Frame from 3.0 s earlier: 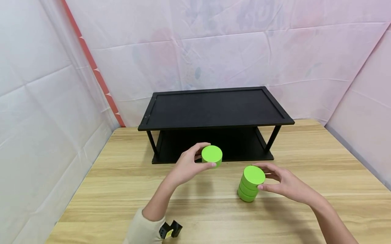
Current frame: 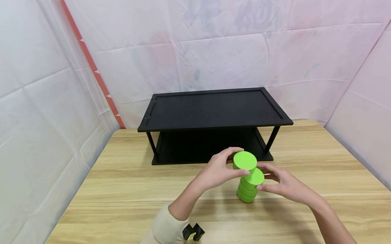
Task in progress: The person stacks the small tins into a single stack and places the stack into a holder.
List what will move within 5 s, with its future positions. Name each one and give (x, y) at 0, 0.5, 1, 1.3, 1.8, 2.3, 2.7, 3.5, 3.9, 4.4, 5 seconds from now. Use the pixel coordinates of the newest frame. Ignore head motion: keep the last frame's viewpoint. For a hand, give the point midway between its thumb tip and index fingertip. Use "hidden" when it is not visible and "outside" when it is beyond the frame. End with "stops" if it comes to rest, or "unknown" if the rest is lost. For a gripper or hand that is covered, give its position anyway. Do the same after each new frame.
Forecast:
green round tin: (245, 163) (248, 163) (253, 165) (255, 167) (255, 170) stops
left hand: (251, 162) (255, 163) (260, 165) (263, 167) (263, 170) (263, 170) (264, 170) (264, 170) (262, 171) (255, 178) (253, 186)
right hand: (260, 177) (260, 178) (260, 177) (260, 178) (261, 178) (261, 178) (261, 178) (260, 178) (261, 178) (261, 178) (260, 186)

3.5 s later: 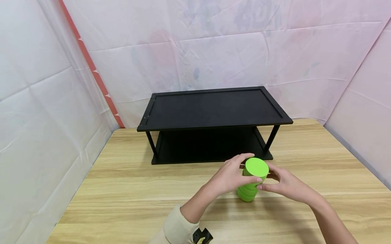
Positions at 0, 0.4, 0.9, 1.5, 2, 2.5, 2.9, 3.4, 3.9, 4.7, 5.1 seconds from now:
green round tin: (256, 170) (256, 170) (256, 170) (256, 170) (256, 170) (256, 170) (256, 170) (256, 171) (254, 169) (248, 163) (245, 159)
stack of three green tins: (249, 188) (249, 188) (249, 188) (249, 188) (249, 188) (249, 188) (249, 188) (249, 189) (248, 187) (243, 183) (239, 179)
left hand: (264, 169) (262, 170) (255, 177) (253, 185) (252, 191) (252, 192) (251, 192) (251, 193) (250, 192) (247, 186) (243, 182)
right hand: (260, 177) (261, 177) (261, 177) (260, 185) (259, 191) (257, 193) (256, 194) (255, 195) (254, 194) (249, 189) (247, 186)

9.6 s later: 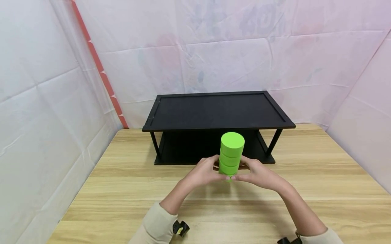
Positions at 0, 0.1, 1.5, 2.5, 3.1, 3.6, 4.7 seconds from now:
green round tin: (232, 144) (232, 144) (231, 136) (229, 130) (228, 126) (228, 124) (226, 116)
stack of three green tins: (229, 166) (229, 166) (228, 159) (226, 154) (225, 151) (225, 150) (224, 142)
left hand: (232, 172) (232, 172) (230, 166) (229, 162) (228, 159) (228, 158) (228, 150)
right hand: (234, 170) (234, 170) (233, 165) (231, 161) (231, 158) (230, 157) (229, 149)

